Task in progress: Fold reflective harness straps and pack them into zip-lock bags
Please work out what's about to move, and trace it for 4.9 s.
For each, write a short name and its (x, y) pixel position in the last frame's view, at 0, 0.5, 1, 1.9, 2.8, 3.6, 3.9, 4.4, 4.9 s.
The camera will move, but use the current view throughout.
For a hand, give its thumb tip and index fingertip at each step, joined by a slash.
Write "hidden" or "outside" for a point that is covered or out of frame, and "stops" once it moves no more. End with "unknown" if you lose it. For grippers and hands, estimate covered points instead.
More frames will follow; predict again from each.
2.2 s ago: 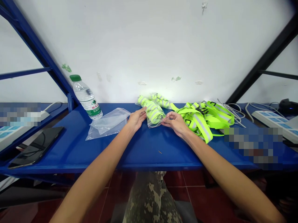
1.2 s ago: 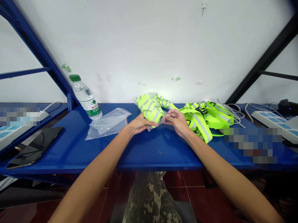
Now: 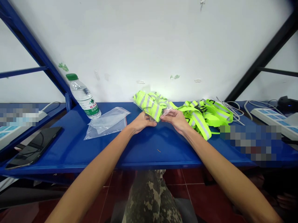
left hand: (159, 125)/(157, 113) (159, 117)/(158, 112) (161, 120)/(161, 116) (159, 117)/(156, 113) stops
right hand: (161, 118)/(165, 115) (159, 121)/(162, 117) (158, 120)/(160, 119) (157, 122)/(159, 117) (156, 123)/(159, 116) (156, 119)/(159, 120) (158, 118)/(160, 118) (160, 116)/(162, 116) (161, 114)/(162, 115)

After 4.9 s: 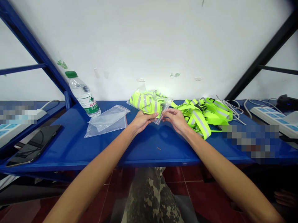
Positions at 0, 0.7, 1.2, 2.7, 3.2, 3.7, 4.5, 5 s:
right hand: (161, 113)/(163, 114) (159, 116)/(160, 117) (157, 118)/(160, 119) (164, 109)/(165, 111) (166, 108)/(167, 110) (169, 105)/(170, 109) (165, 109)/(168, 108) (162, 114)/(166, 111)

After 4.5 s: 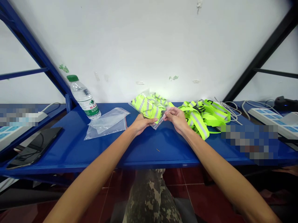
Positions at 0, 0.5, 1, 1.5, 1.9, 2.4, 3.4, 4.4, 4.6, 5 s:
zip-lock bag with folded reflective harness: (149, 108) (148, 107) (147, 107) (147, 107) (147, 106) (148, 108) (155, 118) (157, 121) stops
left hand: (159, 120)/(157, 113) (159, 119)/(157, 112) (159, 119)/(157, 112) (159, 118)/(157, 112) (160, 118)/(158, 113) (141, 101)/(142, 104) (148, 106)/(150, 111) (148, 108)/(151, 113) (148, 108)/(151, 113) (145, 106)/(149, 116)
right hand: (164, 111)/(167, 110) (161, 116)/(165, 113) (157, 121)/(161, 115) (156, 122)/(161, 115) (155, 125)/(159, 116) (158, 121)/(163, 114) (158, 116)/(161, 109) (157, 112)/(160, 116) (159, 112)/(161, 117) (156, 113)/(161, 116)

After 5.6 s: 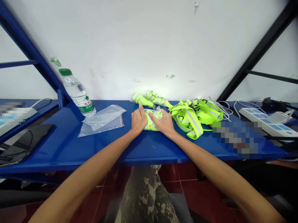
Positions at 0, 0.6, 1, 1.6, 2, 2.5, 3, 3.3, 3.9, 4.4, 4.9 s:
zip-lock bag with folded reflective harness: (152, 120) (151, 117) (147, 117) (146, 116) (150, 102) (153, 94) (153, 92) (153, 92) (158, 92) stops
empty clear zip-lock bags: (103, 120) (103, 120) (103, 120) (103, 120) (102, 121) (123, 120) (129, 119) (128, 120) (117, 124) stops
neon reflective harness with black buckle: (188, 119) (188, 119) (188, 119) (188, 119) (188, 119) (188, 119) (188, 119) (188, 119) (181, 116) (161, 111) (158, 105)
left hand: (141, 105)/(146, 114) (152, 108)/(151, 114) (150, 108)/(147, 113) (147, 106)/(145, 112) (135, 112)/(129, 106) (144, 118)/(147, 115) (148, 118)/(151, 117) (149, 118)/(151, 117) (158, 118)/(157, 110) (150, 104)/(149, 99) (135, 101)/(135, 99)
right hand: (150, 114)/(155, 116) (153, 111)/(159, 114) (151, 117)/(156, 105) (150, 122)/(148, 111) (160, 109)/(156, 101) (156, 100)/(156, 91) (158, 96)/(156, 91) (158, 98)/(160, 87) (164, 107)/(167, 101) (157, 110)/(159, 97) (174, 100)/(175, 96)

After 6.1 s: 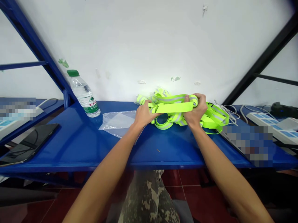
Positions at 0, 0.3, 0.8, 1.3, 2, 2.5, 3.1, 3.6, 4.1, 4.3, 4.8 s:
neon reflective harness with black buckle: (172, 112) (172, 110) (160, 117) (157, 119) (171, 102) (163, 114) (166, 104) (166, 106) (164, 113) (157, 121) (156, 114)
left hand: (161, 114)/(152, 102) (157, 108)/(151, 100) (140, 101)/(138, 99) (136, 100)/(135, 99) (162, 119)/(159, 110) (135, 99)/(136, 98) (139, 96)/(143, 101) (128, 98)/(132, 100) unknown
right hand: (188, 96)/(191, 97) (199, 96)/(200, 96) (171, 123)/(166, 107) (158, 124)/(158, 119) (177, 74)/(179, 66) (166, 111)/(165, 102) (172, 82)/(179, 68) (178, 95)/(178, 93) (209, 70)/(204, 72) (174, 97)/(175, 100) (161, 123)/(160, 122)

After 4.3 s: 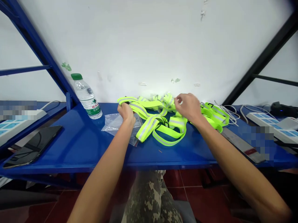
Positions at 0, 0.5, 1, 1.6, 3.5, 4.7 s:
neon reflective harness with black buckle: (158, 122) (157, 116) (168, 114) (163, 117) (162, 107) (164, 119)
left hand: (125, 103)/(126, 100) (139, 103)/(131, 96) (141, 102)/(125, 96) (158, 108)/(154, 101) (109, 94)/(104, 91) (159, 118)/(160, 114)
right hand: (175, 99)/(175, 101) (163, 124)/(161, 123) (186, 90)/(185, 91) (173, 100)/(173, 99) unknown

